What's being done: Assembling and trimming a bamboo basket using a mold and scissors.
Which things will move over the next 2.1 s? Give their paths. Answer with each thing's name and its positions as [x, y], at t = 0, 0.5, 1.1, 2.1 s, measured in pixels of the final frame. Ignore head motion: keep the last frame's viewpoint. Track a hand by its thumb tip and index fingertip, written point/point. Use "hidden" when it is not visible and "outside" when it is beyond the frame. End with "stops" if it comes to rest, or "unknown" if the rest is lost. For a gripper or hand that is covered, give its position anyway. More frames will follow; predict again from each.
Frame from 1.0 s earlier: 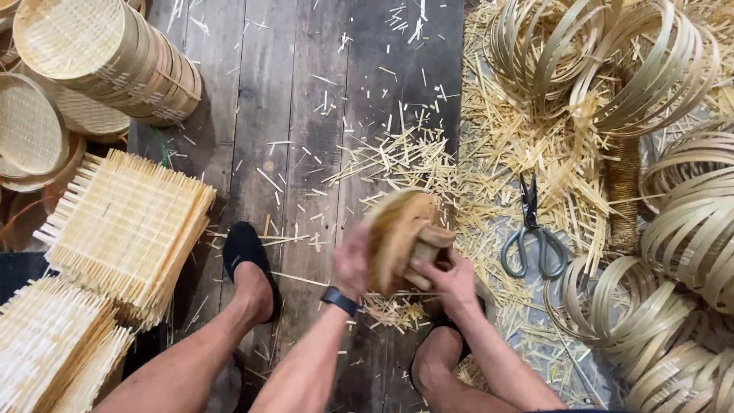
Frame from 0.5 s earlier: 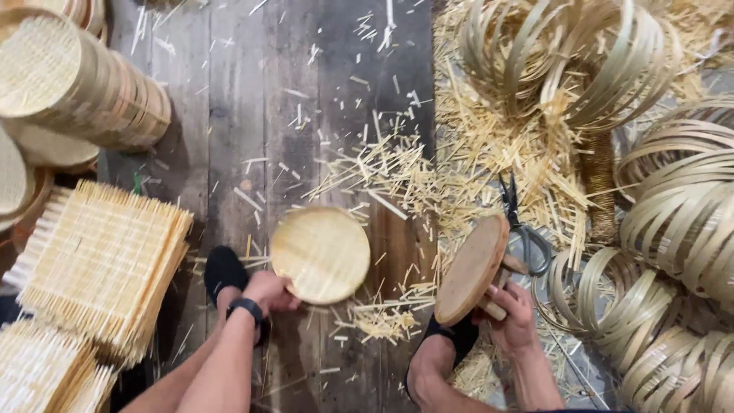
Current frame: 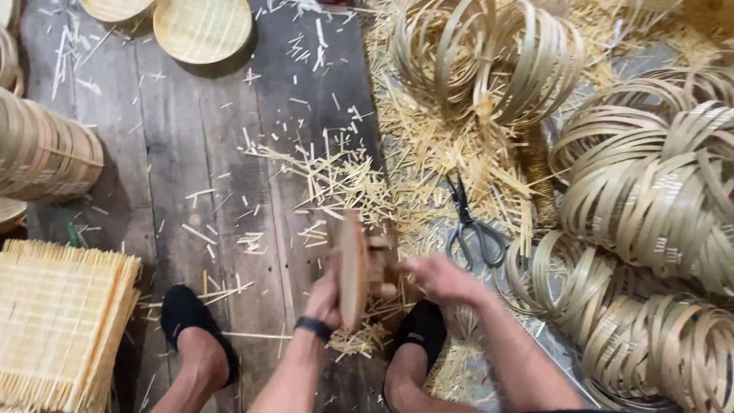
round wooden mold with handle: [354, 272] [283, 296] [297, 299] [297, 299]
bundle of bamboo rings: [487, 60] [462, 45] [406, 198] [373, 191]
gray-handled scissors: [468, 227] [468, 227] hidden [499, 261]
left hand: [327, 254]/[357, 261] [245, 306]/[256, 304] [285, 185]/[249, 92] [385, 224]/[350, 183]
right hand: [414, 256]/[415, 251] [479, 97]/[535, 79] [452, 279]/[447, 279] [470, 289]/[478, 284]

